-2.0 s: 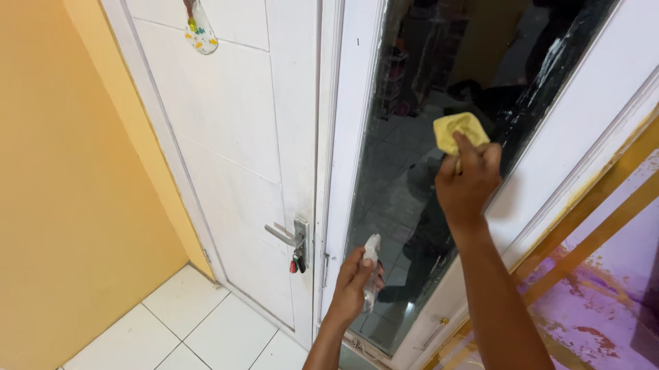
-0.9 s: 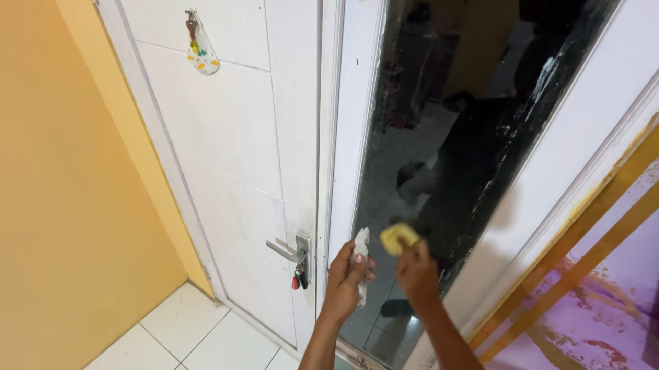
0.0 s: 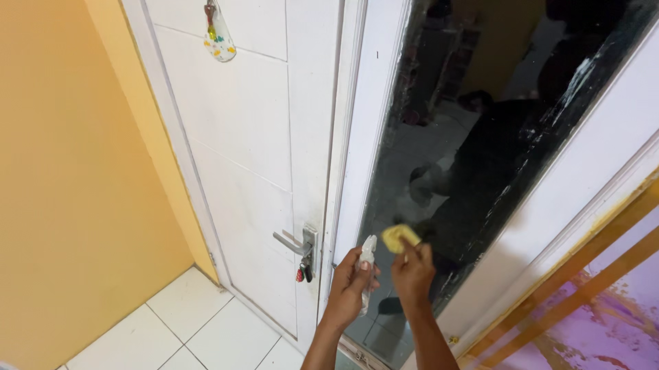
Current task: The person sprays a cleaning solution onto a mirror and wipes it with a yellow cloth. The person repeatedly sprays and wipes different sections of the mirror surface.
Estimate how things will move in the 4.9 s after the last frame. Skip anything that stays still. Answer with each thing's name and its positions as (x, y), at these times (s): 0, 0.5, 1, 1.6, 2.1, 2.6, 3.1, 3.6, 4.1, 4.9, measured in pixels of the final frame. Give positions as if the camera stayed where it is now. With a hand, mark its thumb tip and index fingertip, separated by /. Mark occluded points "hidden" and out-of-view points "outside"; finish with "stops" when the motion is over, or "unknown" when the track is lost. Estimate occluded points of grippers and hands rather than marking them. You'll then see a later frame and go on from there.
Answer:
yellow cloth: (401, 238) (416, 193) (427, 148) (400, 175) (382, 237) (400, 145) (392, 160) (366, 230) (436, 177) (383, 236)
clear spray bottle: (367, 272) (363, 269) (364, 274) (357, 274) (351, 275) (347, 273) (339, 275) (336, 277) (329, 280) (364, 283)
left hand: (367, 261)/(374, 248) (365, 258)/(372, 246) (367, 262)/(374, 250) (358, 262)/(366, 249) (353, 263)/(359, 248) (348, 259)/(356, 245) (340, 261)/(348, 249) (330, 261)/(341, 253) (325, 264)/(335, 255) (352, 259)/(378, 260)
right hand: (402, 249)/(402, 235) (411, 208)/(417, 191) (424, 168)/(427, 151) (399, 193)/(404, 176) (386, 247)/(385, 232) (397, 164)/(398, 145) (389, 175)/(392, 160) (364, 240)/(367, 228) (428, 190)/(436, 175) (391, 245)/(382, 234)

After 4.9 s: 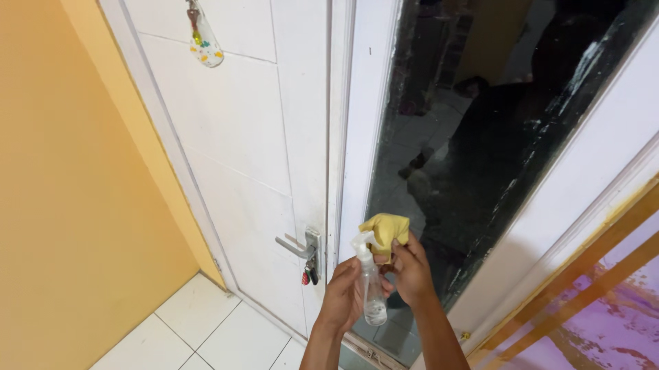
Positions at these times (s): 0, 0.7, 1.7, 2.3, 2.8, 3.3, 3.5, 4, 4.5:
yellow cloth: (387, 232) (375, 256) (354, 260) (384, 214) (369, 238) (365, 222) (354, 203) (385, 138) (381, 195)
clear spray bottle: (371, 283) (383, 281) (393, 296) (419, 279) (412, 293) (427, 284) (438, 271) (454, 263) (444, 284)
left hand: (357, 259)/(384, 258) (382, 294)/(385, 279) (344, 262)/(351, 257) (381, 222)/(382, 211) (370, 243)/(372, 237) (367, 231)/(363, 221) (355, 213)/(355, 203) (388, 155)/(383, 130) (384, 210)/(385, 187)
right hand: (396, 242)/(386, 231) (377, 271)/(385, 250) (412, 266)/(397, 258) (396, 264)/(403, 251) (388, 285)/(395, 276) (402, 274)/(411, 267) (416, 255)/(427, 257) (428, 248)/(445, 244) (422, 272)/(437, 264)

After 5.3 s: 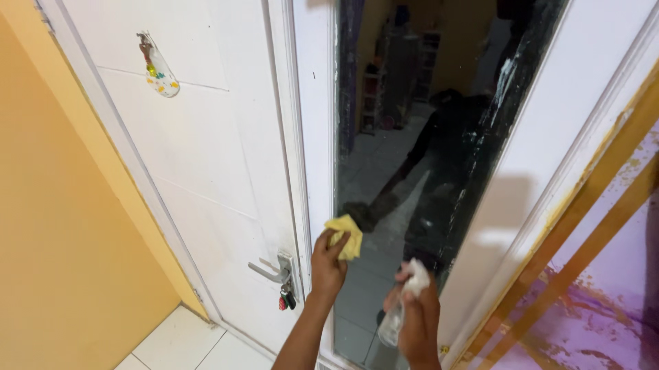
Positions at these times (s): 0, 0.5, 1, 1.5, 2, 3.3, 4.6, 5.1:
yellow cloth: (345, 236) (355, 207) (360, 171) (360, 230) (359, 224) (371, 200) (353, 151) (352, 208)
clear spray bottle: (402, 303) (403, 280) (411, 289) (413, 290) (415, 295) (411, 300) (426, 295) (420, 298)
left hand: (338, 258)/(348, 230) (347, 234)/(359, 203) (349, 201)/(365, 167) (353, 257)/(364, 227) (353, 250)/(365, 220) (362, 228)/(376, 195) (347, 180)/(361, 146) (345, 234)/(356, 204)
right hand: (408, 291)/(406, 266) (426, 264)/(414, 242) (441, 267)/(412, 250) (440, 267)/(411, 251) (442, 272)/(412, 259) (438, 278)/(408, 262) (443, 285)/(431, 261) (437, 289)/(421, 264)

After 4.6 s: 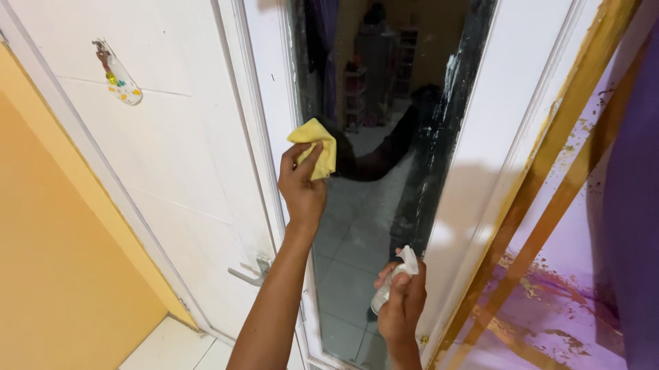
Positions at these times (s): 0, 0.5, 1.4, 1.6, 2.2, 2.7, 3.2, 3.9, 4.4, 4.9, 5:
yellow cloth: (314, 149) (320, 205) (327, 135) (333, 189) (329, 126) (339, 176) (348, 239) (355, 196) (356, 123) (349, 249) (350, 232)
clear spray bottle: (392, 284) (386, 287) (383, 295) (388, 294) (380, 298) (378, 299) (383, 299) (383, 299) (376, 300) (386, 304) (384, 304)
left hand: (312, 178)/(320, 144) (316, 231)/(323, 201) (321, 175)/(334, 136) (326, 219)/(338, 185) (322, 163)/(337, 121) (331, 205)/(342, 171) (339, 260)/(354, 228) (345, 226)/(362, 192) (343, 160)/(362, 119) (343, 268)/(355, 238) (344, 259)/(354, 228)
right hand: (405, 272)/(396, 250) (400, 277)/(387, 254) (399, 283)/(383, 261) (405, 286)/(389, 263) (396, 285)/(378, 264) (395, 287)/(379, 266) (399, 288)/(383, 267) (401, 287)/(383, 266) (391, 289)/(375, 267) (404, 293)/(388, 271) (403, 293)/(385, 271)

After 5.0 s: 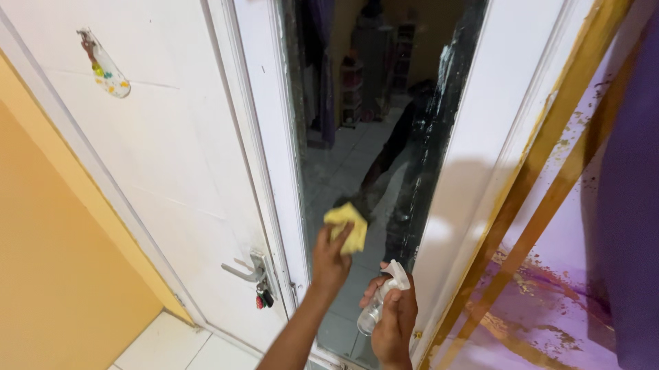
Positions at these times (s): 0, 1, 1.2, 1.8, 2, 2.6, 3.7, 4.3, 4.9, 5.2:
yellow cloth: (347, 227) (363, 154) (372, 132) (379, 130) (376, 137) (392, 126) (381, 154) (403, 118) (387, 233) (413, 144)
clear spray bottle: (380, 299) (378, 301) (376, 304) (382, 308) (381, 309) (384, 308) (392, 305) (397, 312) (411, 314) (410, 316)
left hand: (342, 254)/(352, 223) (351, 186)/(366, 150) (360, 168)/(378, 127) (371, 163)/(383, 122) (366, 173)/(382, 131) (377, 168)/(394, 128) (370, 187)/(388, 149) (385, 163)/(406, 119) (380, 256)/(393, 228) (400, 181)/(421, 140)
right hand: (399, 289)/(382, 266) (397, 290)/(379, 267) (393, 291)/(377, 269) (402, 298)/(384, 274) (400, 298)/(381, 275) (403, 297)/(384, 273) (413, 293)/(393, 270) (419, 297)/(397, 275) (434, 303)/(411, 279) (432, 302)/(409, 280)

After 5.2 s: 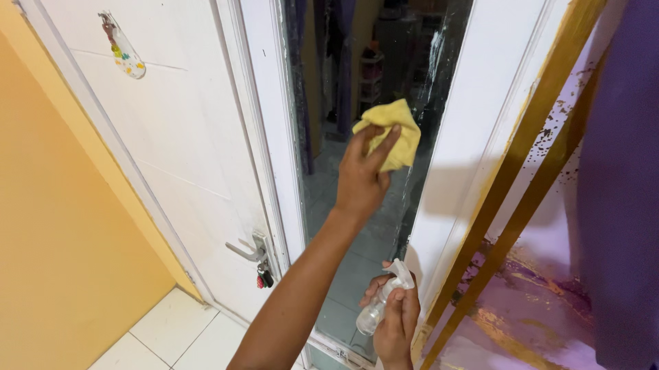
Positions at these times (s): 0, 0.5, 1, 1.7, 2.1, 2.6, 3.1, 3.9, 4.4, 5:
yellow cloth: (390, 135) (373, 208) (379, 196) (382, 161) (368, 237) (371, 244) (383, 157) (371, 185) (353, 207) (335, 250)
clear spray bottle: (381, 298) (385, 298) (391, 300) (384, 299) (389, 299) (385, 297) (382, 292) (358, 285) (363, 289) (362, 291)
left hand: (379, 171)/(396, 130) (366, 233)/(379, 204) (372, 222)/(386, 191) (371, 191)/(388, 155) (362, 259)/(372, 231) (365, 266)/(376, 240) (375, 187)/(386, 153) (365, 212)/(374, 182) (349, 229)/(356, 203) (329, 269)/(336, 245)
right hand: (402, 285)/(383, 265) (407, 288)/(388, 266) (411, 288)/(392, 266) (405, 287)/(386, 266) (411, 287)/(392, 266) (407, 289)/(390, 267) (403, 281)/(385, 261) (378, 274)/(364, 254) stops

